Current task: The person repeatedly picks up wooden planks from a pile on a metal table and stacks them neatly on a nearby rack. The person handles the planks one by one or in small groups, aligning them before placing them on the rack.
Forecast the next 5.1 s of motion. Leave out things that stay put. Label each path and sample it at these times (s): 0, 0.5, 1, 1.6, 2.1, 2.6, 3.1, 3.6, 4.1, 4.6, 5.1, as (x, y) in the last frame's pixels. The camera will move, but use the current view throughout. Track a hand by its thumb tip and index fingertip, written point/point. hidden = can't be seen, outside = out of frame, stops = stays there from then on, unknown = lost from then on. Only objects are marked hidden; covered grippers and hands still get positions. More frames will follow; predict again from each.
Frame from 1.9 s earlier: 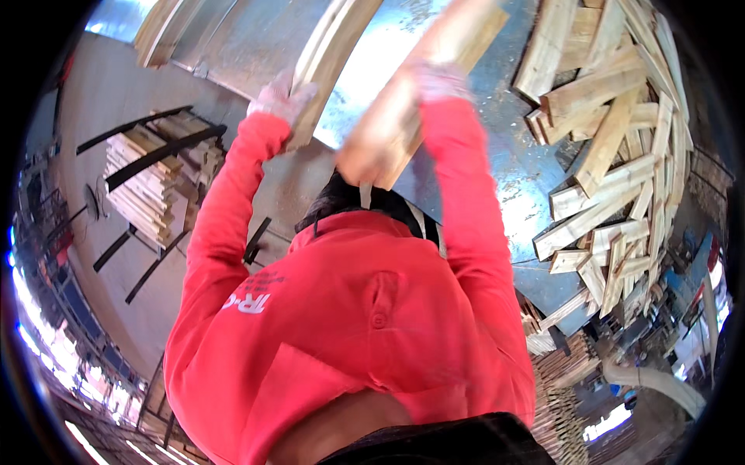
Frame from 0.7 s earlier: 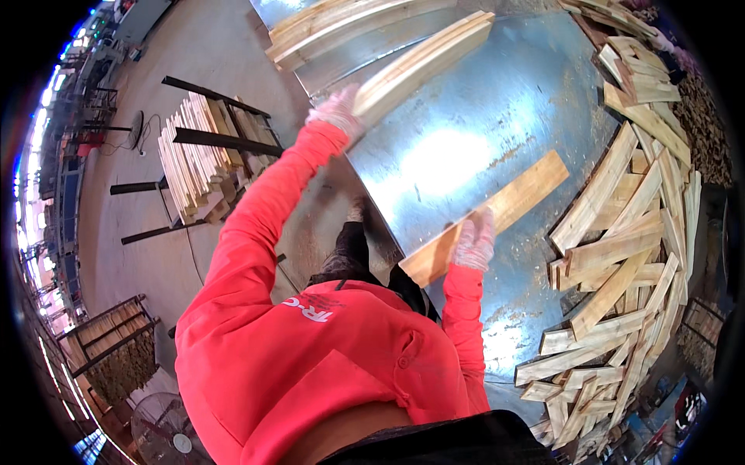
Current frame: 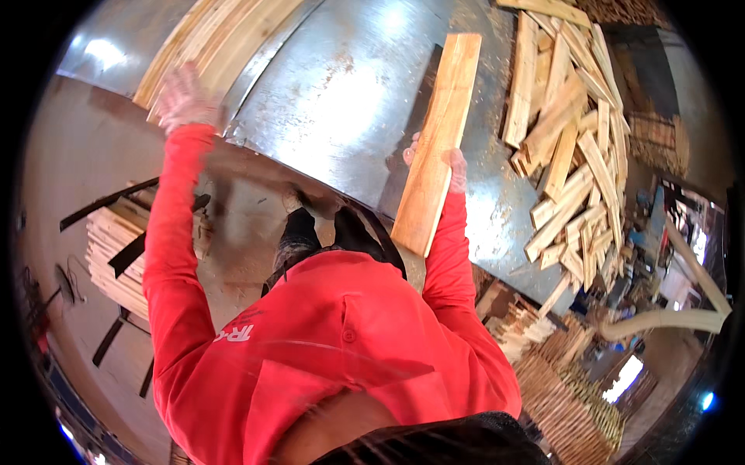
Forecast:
golden wooden plank: (440, 142) (161, 163) (122, 331) hidden hidden hidden hidden hidden hidden hidden hidden
knotty pale wooden plank: hidden hidden hidden hidden (516, 74) (452, 119) (451, 112) (422, 116) (417, 95) (375, 109) (327, 200)
left hand: (217, 89)/(190, 61) (253, 265)/(218, 201) (148, 334)/(148, 340) (148, 291)/(144, 283) (431, 123)/(420, 114) (450, 127)/(433, 132) (432, 109)/(450, 120) (421, 116)/(419, 116) (411, 141)/(400, 130) (378, 163)/(367, 166) (328, 230)/(329, 218)
right hand: (455, 152)/(428, 130) (220, 197)/(201, 165) (174, 268)/(168, 251) (290, 182)/(296, 157) (471, 101)/(492, 101) (532, 141)/(548, 143) (476, 171)/(465, 154) (510, 132)/(546, 133) (509, 144)/(538, 139) (495, 219)/(492, 189) (480, 130)/(476, 114)

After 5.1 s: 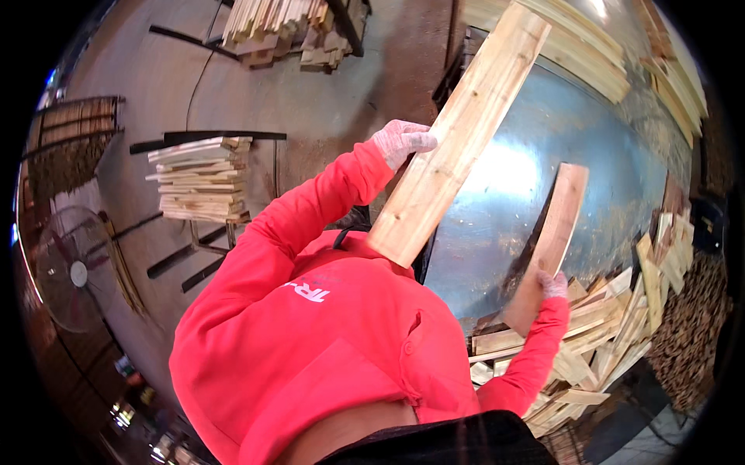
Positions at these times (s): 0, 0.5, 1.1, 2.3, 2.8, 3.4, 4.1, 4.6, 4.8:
knotty pale wooden plank: (463, 134) (502, 158) (560, 247) (567, 252) (566, 257) (563, 253) (561, 265) (571, 256) (580, 233)
short wooden plank: (552, 244) (537, 228) (550, 344) hidden hidden hidden hidden hidden hidden
bunch of pale wooden planks: hidden hidden hidden (538, 235) (535, 237) (539, 233) (537, 242) (549, 235) (553, 217)
streaked pale wooden plank: hidden hidden hidden hidden hidden (541, 325) (531, 272) (563, 236) (563, 236)
left hand: (435, 142)/(440, 144) (490, 150)/(482, 148) (522, 237)/(518, 210) (521, 253)/(537, 199) (518, 245)/(546, 202) (509, 245)/(543, 199) (513, 247)/(545, 209) (513, 246)/(540, 209) (519, 222)/(541, 185)
right hand: (538, 271)/(547, 263) (538, 232)/(535, 237) (547, 327)/(552, 355) (490, 254)/(488, 253) (508, 321)/(503, 323) (504, 330)/(520, 349) (530, 318)/(521, 286) (582, 248)/(613, 224) (592, 237)/(589, 240)

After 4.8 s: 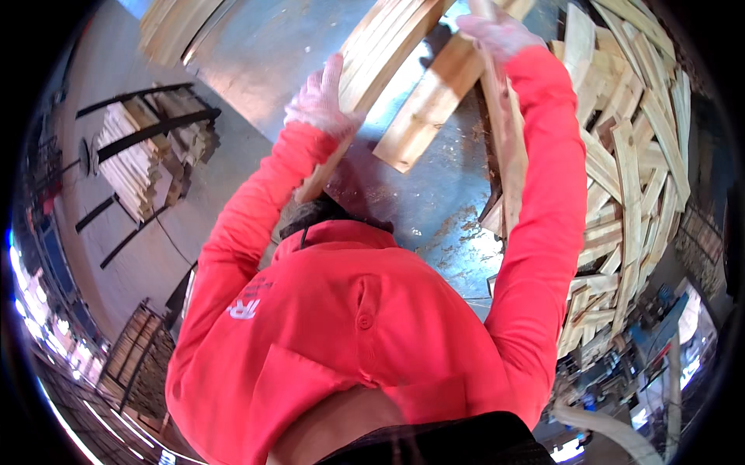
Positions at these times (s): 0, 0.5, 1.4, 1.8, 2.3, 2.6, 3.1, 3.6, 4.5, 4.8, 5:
knotty pale wooden plank: (370, 58) (328, 38) outside outside outside outside outside outside outside outside (184, 3)
bunch of pale wooden planks: (390, 60) (369, 44) outside outside outside outside outside outside (266, 7) (268, 19) (268, 14)
left hand: (361, 109)/(337, 58) (330, 116)/(304, 61) (238, 13)/(239, 5) outside outside outside (224, 9)/outside (136, 91)/(137, 76) (157, 62)/(176, 53) (152, 64)/(164, 63) (116, 81)/(129, 78)
right hand: (463, 22)/(477, 27) (385, 60)/(376, 77) (261, 29)/(320, 11) (229, 17)/outside (196, 12)/(236, 1) (223, 8)/(239, 14) (252, 11)/(262, 17) outside (249, 21)/(260, 15) (257, 25)/(258, 25) (264, 15)/(253, 20)

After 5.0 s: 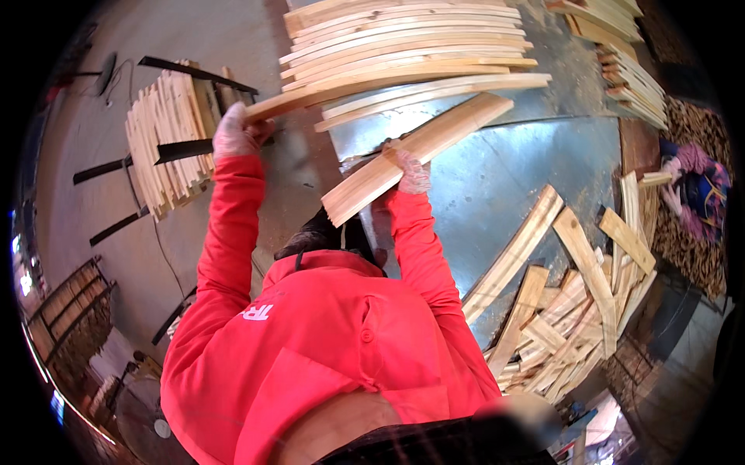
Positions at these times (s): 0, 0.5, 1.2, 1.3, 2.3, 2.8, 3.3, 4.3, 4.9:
knotty pale wooden plank: (367, 81) (141, 183) (134, 177) (144, 170) hidden hidden hidden hidden hidden
bunch of pale wooden planks: (417, 151) (389, 95) (386, 166) (378, 165) (118, 173) (116, 188) (131, 185) (156, 181) hidden
left hand: (236, 105)/(248, 108) (40, 274)/(46, 262) (63, 307)/(69, 285) (70, 301)/(77, 280) (109, 197)/(110, 167) (136, 204)/(131, 197) unknown
right hand: (414, 151)/(399, 142) (382, 81)/(377, 84) (374, 176)/(369, 150) (365, 176)/(361, 149) (119, 196)/(120, 168) (120, 208)/(122, 174) (183, 217)/(191, 206) (213, 218)/(220, 203) (419, 257)/(444, 248)

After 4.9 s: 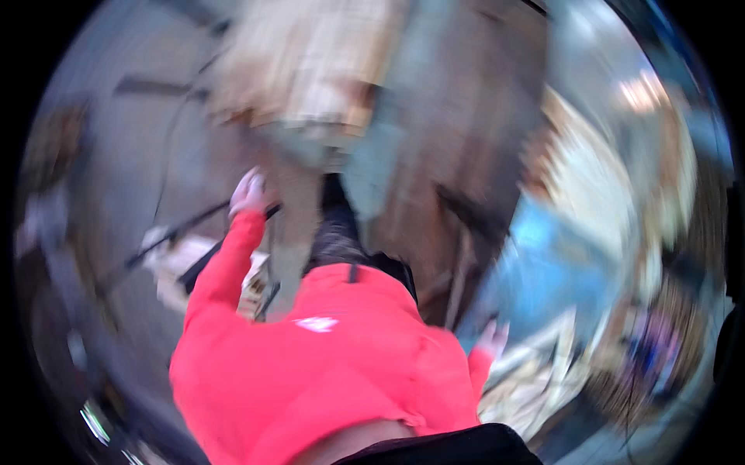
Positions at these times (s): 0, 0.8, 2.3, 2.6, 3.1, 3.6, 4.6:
streaked pale wooden plank: hidden (529, 383) (555, 336) (535, 352) (521, 382) (539, 387) (568, 374)
brown wooden plank: hidden (515, 402) (534, 396) (537, 406) stops
tan wooden plank with dark edge: hidden hidden hidden hidden hidden (492, 416) (569, 352)
left hand: (260, 176)/(259, 168) (512, 356)/(495, 356) (503, 316)/(517, 295) (489, 337)/(496, 318) (507, 357)/(495, 346) (529, 372)/(540, 354) (544, 372)/(555, 343)
right hand: (489, 322)/(505, 323) (479, 385)/(490, 397) (492, 364)/(492, 370) (488, 351)/(500, 369) (479, 368)/(481, 355) (457, 413)/(470, 416) (501, 364)/(527, 353)

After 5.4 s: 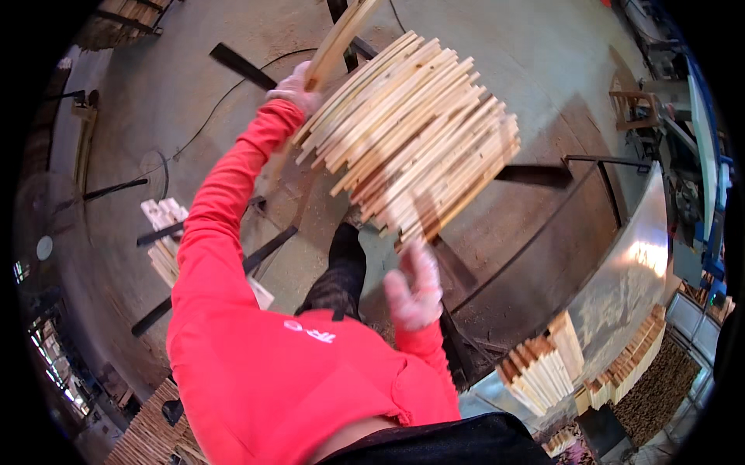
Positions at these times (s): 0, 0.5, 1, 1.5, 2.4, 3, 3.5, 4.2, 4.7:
streaked pale wooden plank: (320, 70) (348, 65) (345, 63) (349, 64) (327, 44) (362, 81) hidden hidden hidden
tan wooden plank with dark edge: (332, 64) (357, 62) (353, 62) (362, 65) (418, 102) (437, 101) (519, 300) outside hidden
left hand: (318, 92)/(311, 65) (348, 86)/(346, 75) (344, 86)/(341, 78) (343, 84)/(337, 80) (312, 79)/(319, 62) (349, 87)/(333, 82) (557, 272)/(564, 252) (430, 437)/(437, 424) (420, 429)/(419, 427)
right hand: (387, 281)/(413, 247) (359, 226)/(374, 199) (354, 233)/(367, 204) (350, 224)/(363, 196) (365, 176)/(418, 150) (375, 199)/(433, 171) (416, 379)/(445, 361) outside (404, 434)/(410, 433)

